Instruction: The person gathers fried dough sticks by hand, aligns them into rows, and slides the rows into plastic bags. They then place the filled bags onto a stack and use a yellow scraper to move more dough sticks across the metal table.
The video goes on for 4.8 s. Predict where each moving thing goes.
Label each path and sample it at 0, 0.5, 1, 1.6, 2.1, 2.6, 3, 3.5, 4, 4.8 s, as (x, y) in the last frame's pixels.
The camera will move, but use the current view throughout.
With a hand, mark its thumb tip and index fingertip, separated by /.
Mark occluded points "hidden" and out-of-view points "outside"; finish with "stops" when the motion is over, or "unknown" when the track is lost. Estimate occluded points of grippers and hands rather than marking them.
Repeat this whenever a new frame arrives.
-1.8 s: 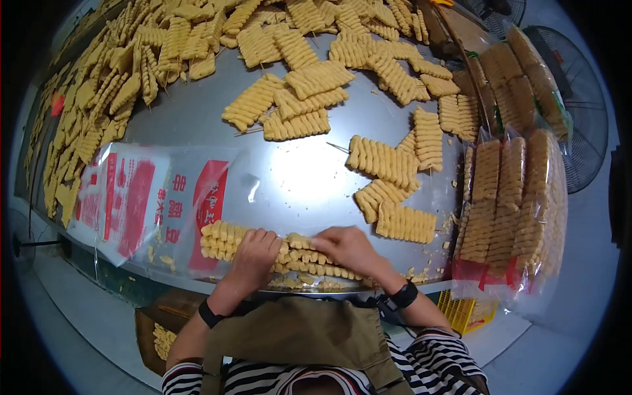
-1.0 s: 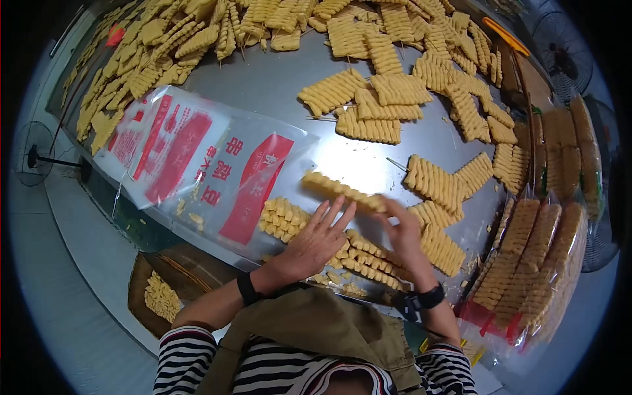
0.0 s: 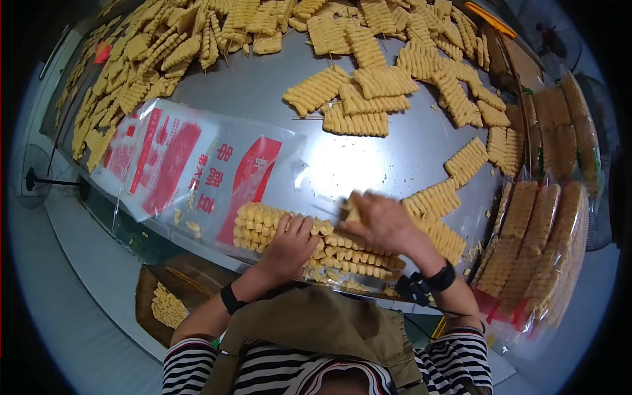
stacked row of ridged dough sticks: (316, 245) (319, 247) (327, 246) (323, 246) (348, 247) (346, 246) (349, 244) (362, 228) (350, 191) (351, 216)
ridged fried dough stick: (357, 212) (378, 244) (381, 243) hidden hidden hidden hidden hidden hidden hidden
ridged fried dough stick: (441, 237) (441, 237) (435, 235) (306, 201) (326, 210) (323, 208) (324, 206) (344, 193) (322, 159) (329, 181)
ridged fried dough stick: (432, 199) (432, 199) (432, 199) (432, 199) (423, 192) (446, 196) (492, 180) (479, 180) (506, 226) (504, 210)
ridged fried dough stick: (466, 161) (466, 161) (466, 161) (466, 161) (466, 161) (483, 129) (475, 112) (447, 114) (473, 154) (477, 146)
ridged fried dough stick: hidden hidden hidden hidden (402, 245) (402, 245) (402, 245) (423, 235) (445, 162) (445, 162)
left hand: (300, 259)/(313, 237) (300, 254)/(319, 227) (306, 250)/(329, 228) (321, 260)/(345, 234) (326, 254)/(347, 237) (322, 256)/(346, 238) (323, 252)/(349, 232) (341, 239)/(368, 220) (335, 202)/(352, 173) (333, 228)/(355, 201)
right hand: (345, 225)/(357, 201) (329, 238)/(348, 231) (438, 264)/(455, 240) (338, 217)/(333, 213) (436, 193)/(458, 201) (476, 180)/(475, 181) (501, 154)/(505, 147) (472, 163)/(475, 147) (496, 207)/(498, 195) (500, 211)/(506, 197)

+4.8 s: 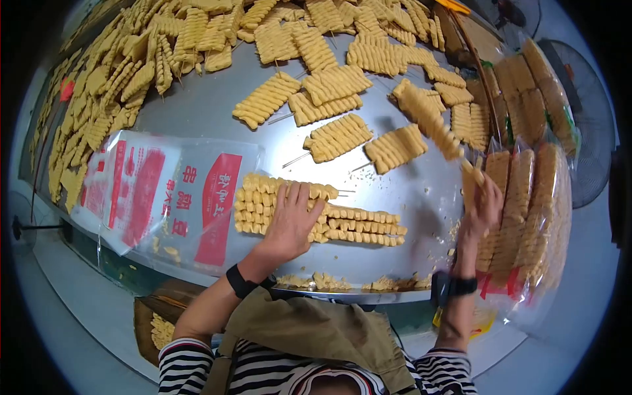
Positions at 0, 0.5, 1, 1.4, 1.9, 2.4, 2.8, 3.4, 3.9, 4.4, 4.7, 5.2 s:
stacked row of ridged dough sticks: (318, 217) (315, 220) (316, 223) (313, 216) (309, 230) (310, 241) (304, 234) (311, 236) (308, 241) (309, 236) (318, 228) (323, 228)
ridged fried dough stick: (290, 187) (287, 191) (287, 193) (285, 186) (288, 180) (286, 179) (271, 201) (271, 205) (272, 206) hidden hidden hidden
ridged fried dough stick: (474, 186) (471, 197) (455, 202) stops
ridged fried dough stick: (434, 126) (428, 140) stops
ridged fried dough stick: (396, 148) (396, 148) (396, 148) (383, 145) (344, 215) (353, 231) hidden hidden hidden hidden hidden hidden
ridged fried dough stick: (337, 84) (337, 84) (337, 84) (337, 84) (337, 84) (337, 84) (337, 84) (340, 76) (339, 221) hidden hidden hidden
left hand: (302, 232)/(319, 202) (298, 236)/(315, 207) (298, 239)/(315, 210) (297, 229)/(314, 203) (296, 239)/(312, 212) (297, 257)/(313, 227) (297, 250)/(306, 228) (298, 257)/(308, 228) (297, 260)/(311, 230) (299, 254)/(312, 230) (307, 241)/(318, 216) (308, 240)/(320, 218)
right hand: (471, 186)/(475, 172) (481, 187)/(486, 178) (430, 174)/(420, 142) (401, 165)/(399, 154) (353, 224)/(354, 215) (325, 192)/(336, 172) (315, 222)/(309, 203) (350, 66)/(355, 65) (330, 221)/(333, 211) (318, 272)/(316, 213) (336, 253)/(319, 206) (334, 253)/(321, 205)

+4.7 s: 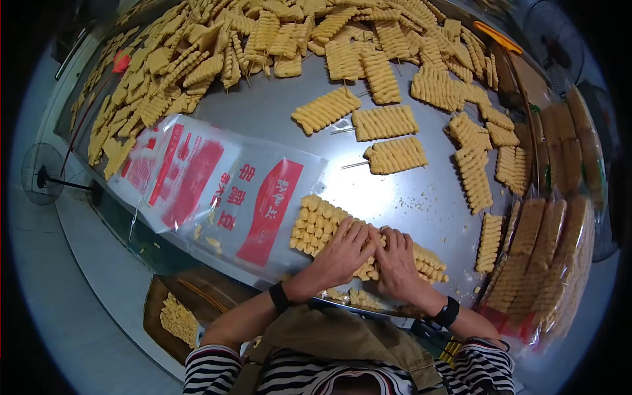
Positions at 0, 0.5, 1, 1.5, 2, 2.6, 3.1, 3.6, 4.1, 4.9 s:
clear plastic bag with red print: (217, 192) (217, 192) (221, 187) (221, 187) (197, 182) (199, 190) (188, 197) (203, 195) (205, 189) (219, 180)
stacked row of ridged dough sticks: (367, 247) (371, 247) (402, 240) (379, 240) (261, 200) (224, 185) (201, 181) (213, 180) (210, 165) (226, 163)
left hand: (355, 257)/(370, 235) (356, 257)/(371, 238) (297, 244)/(284, 207) (269, 220)/(272, 204) (266, 226)/(263, 198) (230, 243)/(242, 252) (251, 295)/(252, 299) (258, 307)/(260, 305) (250, 286)/(248, 287) (218, 165)/(215, 141)
right hand: (378, 273)/(373, 227) (376, 272)/(375, 226) (404, 266)/(416, 227) (383, 266)/(399, 222) (266, 217)/(255, 180) (224, 212)/(228, 166) (221, 190)/(225, 143) (218, 191)/(241, 145) (213, 184)/(219, 146) (229, 203)/(230, 170)

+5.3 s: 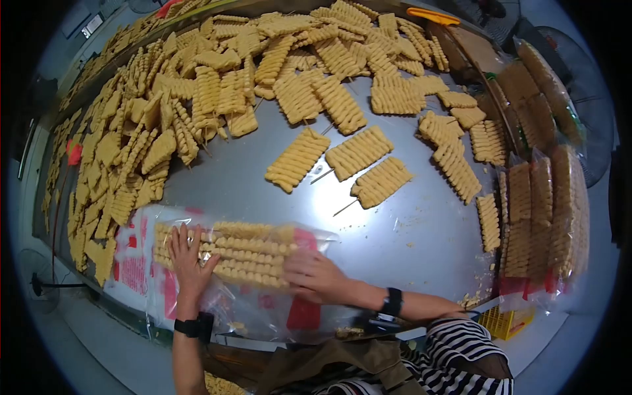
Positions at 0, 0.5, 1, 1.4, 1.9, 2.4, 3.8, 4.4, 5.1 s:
yellow scraper with wooden handle: (459, 47) (459, 47) (459, 47) (459, 47) (459, 47) (459, 47) (459, 47) (459, 54) (343, 14)
stacked row of ridged dough sticks: (227, 252) (236, 248) (242, 250) stops
ridged fried dough stick: (381, 182) (399, 205) (589, 310) hidden hidden hidden hidden hidden hidden
left hand: (217, 256)/(197, 226) (209, 253)/(193, 229) (266, 260)/(256, 244) (397, 279)/(403, 256) (433, 285)/(433, 269) (416, 286)/(417, 272) (459, 286)/(457, 273) (409, 264)/(400, 245) (369, 191)/(356, 165)
right hand: (292, 294)/(285, 271) (386, 228)/(398, 210) unknown

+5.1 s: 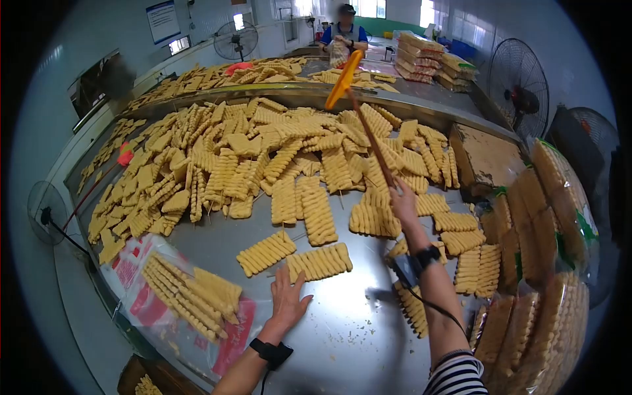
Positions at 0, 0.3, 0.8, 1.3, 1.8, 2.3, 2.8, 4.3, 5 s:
yellow scraper with wooden handle: (362, 120) (350, 136) (407, 209) (407, 157) (385, 226) (432, 160) (422, 195) (471, 144) (492, 161)
left hand: (310, 299)/(302, 274) (309, 299)/(296, 270) (309, 348)/(294, 311) (309, 356)/(298, 320) (309, 374)/(302, 336) (308, 377)/(301, 342) (311, 375)/(311, 344) (293, 382)/(298, 353) (292, 385)/(298, 353)
right hand: (390, 190)/(395, 179) (374, 211)/(377, 196) (413, 363)/(424, 344) (401, 188)/(401, 189) (416, 350)/(416, 336) (444, 219)/(442, 217) (444, 267)/(446, 247) (463, 196)/(470, 186) (488, 216)/(494, 205)

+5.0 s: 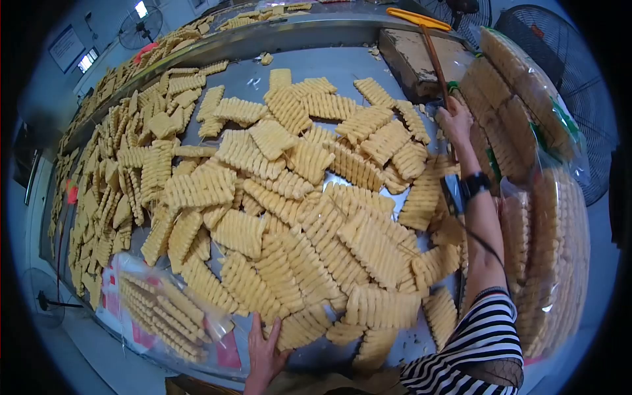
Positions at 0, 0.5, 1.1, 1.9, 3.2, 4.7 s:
yellow scraper with wooden handle: (433, 54) (437, 69) stops
ridged fried dough stick: (301, 327) (301, 327) (297, 329) (292, 331) (275, 362) (291, 368)
ridged fried dough stick: (370, 247) (392, 254) (296, 354) (296, 371) hidden hidden
ridged fried dough stick: hidden hidden hidden (447, 295) (348, 360) (370, 368)
ridged fried dough stick: (441, 316) (441, 316) (441, 316) (441, 316) (441, 316) (369, 335)
left hand: (290, 353)/(279, 321) (295, 355)/(280, 326) (289, 337)/(281, 318) (285, 349)/(280, 337) (307, 369)/(305, 364) (314, 377)/(311, 372)
right hand: (442, 114)/(447, 101) (391, 255)/(402, 236) (425, 193)/(443, 186) (442, 319)/(444, 304) (383, 372)/(363, 364) (376, 355)/(379, 327)

